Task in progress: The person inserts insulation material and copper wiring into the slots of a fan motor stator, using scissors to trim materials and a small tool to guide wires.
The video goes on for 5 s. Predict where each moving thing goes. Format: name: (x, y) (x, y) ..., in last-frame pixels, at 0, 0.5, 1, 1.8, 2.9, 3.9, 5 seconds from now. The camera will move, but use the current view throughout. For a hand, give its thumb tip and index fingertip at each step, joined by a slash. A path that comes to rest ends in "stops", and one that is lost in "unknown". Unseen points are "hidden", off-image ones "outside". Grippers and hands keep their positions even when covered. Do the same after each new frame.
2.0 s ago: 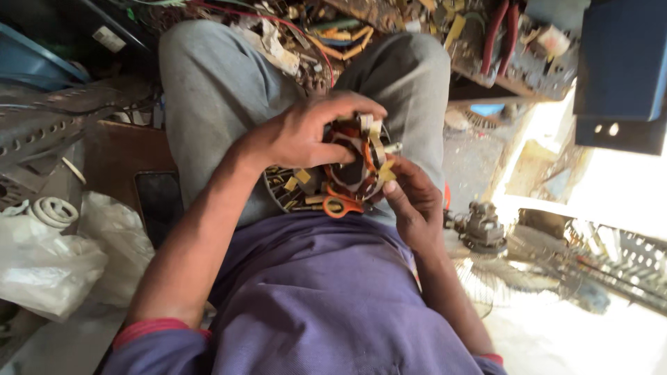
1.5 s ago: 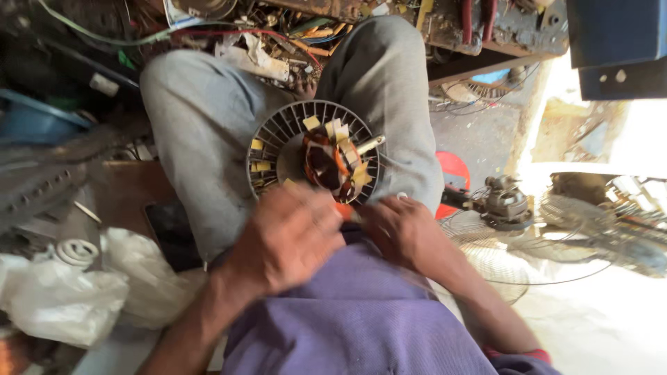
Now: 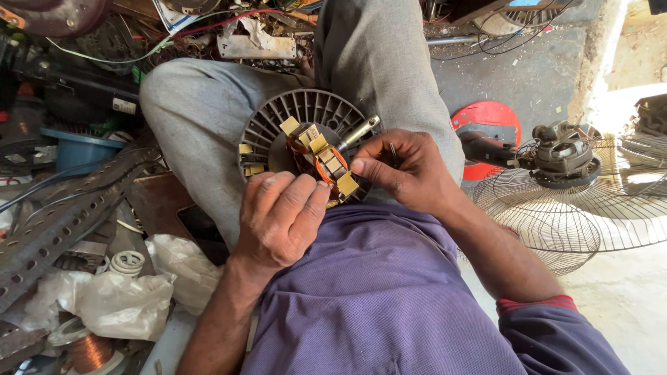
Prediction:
fan motor stator with copper windings: (321, 159) (319, 165) (321, 160) (321, 160) (320, 148) (323, 149) (299, 165)
orange-handled scissors: (392, 154) (409, 176) (427, 200) (379, 267) (374, 138) (412, 161) (347, 138)
left hand: (327, 195)/(326, 182) (319, 192)/(320, 185) (324, 223)/(312, 206) (386, 283)/(383, 264) (352, 191)/(367, 163) (286, 185)/(273, 160) (301, 140)/(290, 113)
right hand: (358, 167)/(361, 166) (339, 153)/(341, 151) (440, 124)/(417, 113) (402, 287)/(375, 238) (395, 168)/(357, 141) (426, 181)/(394, 147) (364, 150)/(335, 135)

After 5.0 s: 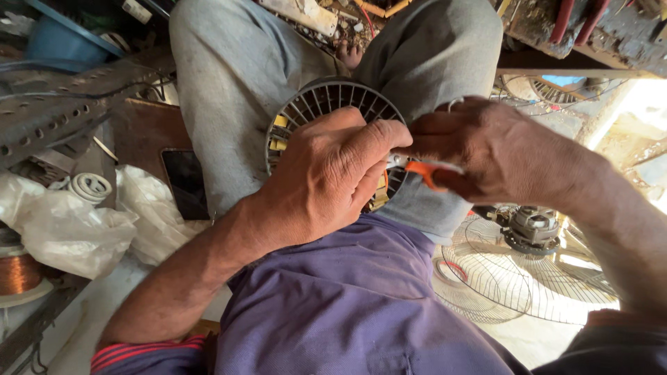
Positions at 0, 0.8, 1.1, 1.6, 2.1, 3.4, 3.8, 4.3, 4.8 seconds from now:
fan motor stator with copper windings: (373, 182) (364, 175) (372, 188) (398, 173) (402, 182) (387, 170) (395, 177) (385, 160) (362, 164)
orange-handled scissors: (415, 167) (454, 135) (465, 176) (446, 210) (442, 216) (436, 208) (438, 204) (510, 81) outside
left hand: (387, 158)/(402, 131) (365, 224)/(347, 132) (355, 212)/(390, 152) (403, 219)/(436, 199) (401, 217)/(428, 210) (396, 199)/(439, 177) (403, 205)/(437, 187) (412, 209)/(429, 193) (293, 158)/(293, 148)
right hand: (424, 185)/(402, 158) (453, 163)/(451, 111) (461, 199)/(462, 150) (439, 222)/(430, 185) (435, 227)/(417, 184) (432, 223)/(419, 176) (436, 215)/(422, 176) (454, 206)/(423, 169) outside

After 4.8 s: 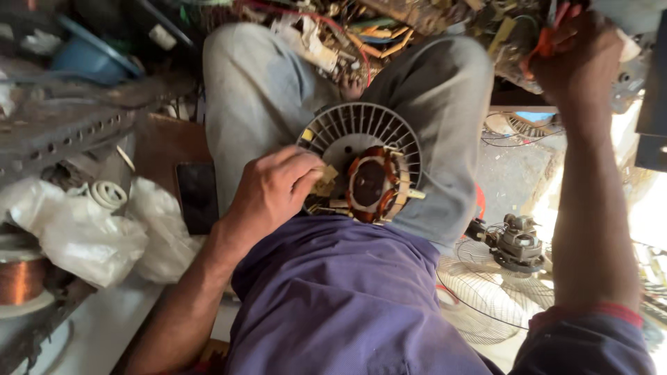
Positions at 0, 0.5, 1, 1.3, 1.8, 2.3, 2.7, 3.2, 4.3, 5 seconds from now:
orange-handled scissors: (547, 44) (525, 34) (526, 48) stops
left hand: (316, 172)/(317, 163) (280, 128)/(279, 123) (299, 116)/(298, 108) outside outside outside outside outside unknown
right hand: (534, 55)/(555, 45) (515, 42)/(522, 33) (428, 121)/(474, 80) (427, 127)/(473, 86) (429, 121)/(479, 81) (432, 123)/(480, 84) (433, 125)/(482, 84) (429, 139)/(480, 98) (424, 133)/(469, 91) (408, 176)/(414, 126)

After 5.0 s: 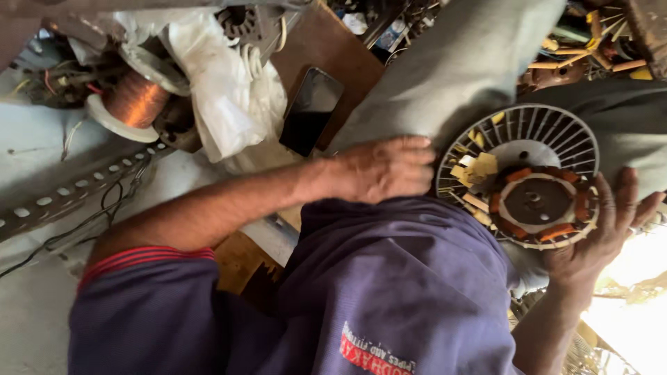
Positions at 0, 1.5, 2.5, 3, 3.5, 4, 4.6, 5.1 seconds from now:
left hand: (415, 179)/(421, 187) (351, 155)/(357, 134) (335, 122)/(334, 111) outside outside unknown
right hand: (562, 223)/(596, 174) (555, 268)/(610, 262) (540, 291)/(593, 288) (506, 270)/(552, 270) (504, 264)/(517, 257) (528, 272)/(570, 269) (550, 271)/(593, 263) (561, 277)/(605, 269)

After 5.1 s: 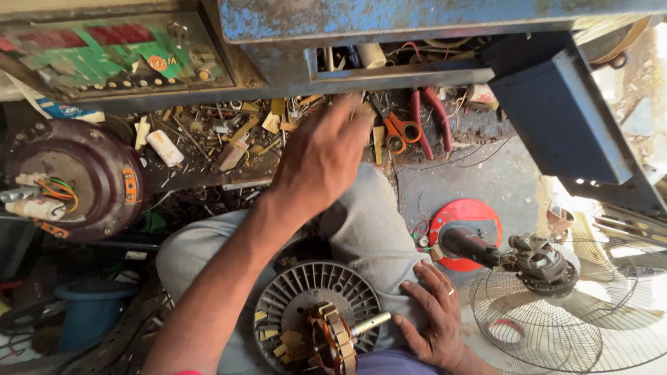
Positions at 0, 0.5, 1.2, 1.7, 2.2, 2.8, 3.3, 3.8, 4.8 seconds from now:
fan motor stator with copper windings: (331, 339) (331, 339) (331, 339) (336, 352) (328, 350) stops
thin metal tool with blue handle: hidden hidden (311, 230) outside outside outside outside outside outside
left hand: (365, 132)/(367, 125) (369, 21)/(361, 21) (295, 251)/(302, 232) outside outside outside/(300, 370) outside/(302, 372) outside/(301, 362) outside
right hand: (398, 316)/(407, 283) (398, 316)/(407, 283) (395, 373)/(399, 302) outside/(331, 311) outside/(322, 307) outside/(316, 311) outside/(317, 316) (343, 373)/(317, 314) outside/(314, 324)

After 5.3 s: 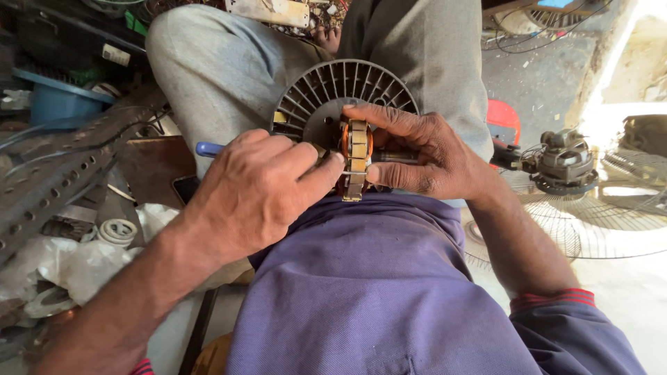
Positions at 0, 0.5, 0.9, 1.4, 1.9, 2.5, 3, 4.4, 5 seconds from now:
thin metal tool with blue handle: (279, 161) (303, 161) (312, 154) (294, 166) (272, 179) (268, 172) (275, 191) (273, 174) (269, 165)
left hand: (312, 176)/(331, 163) (341, 172)/(331, 174) (340, 179)/(332, 179) (319, 178)/(332, 145) (300, 189)/(317, 173) (301, 178)/(304, 184) (299, 196)/(315, 181) (311, 178)/(309, 189) (294, 173)/(314, 170)
right hand: (375, 179)/(350, 113) (371, 178)/(349, 112) (368, 184)/(348, 117) (370, 181)/(351, 127) (370, 177)/(352, 127) (364, 179)/(353, 114) stops

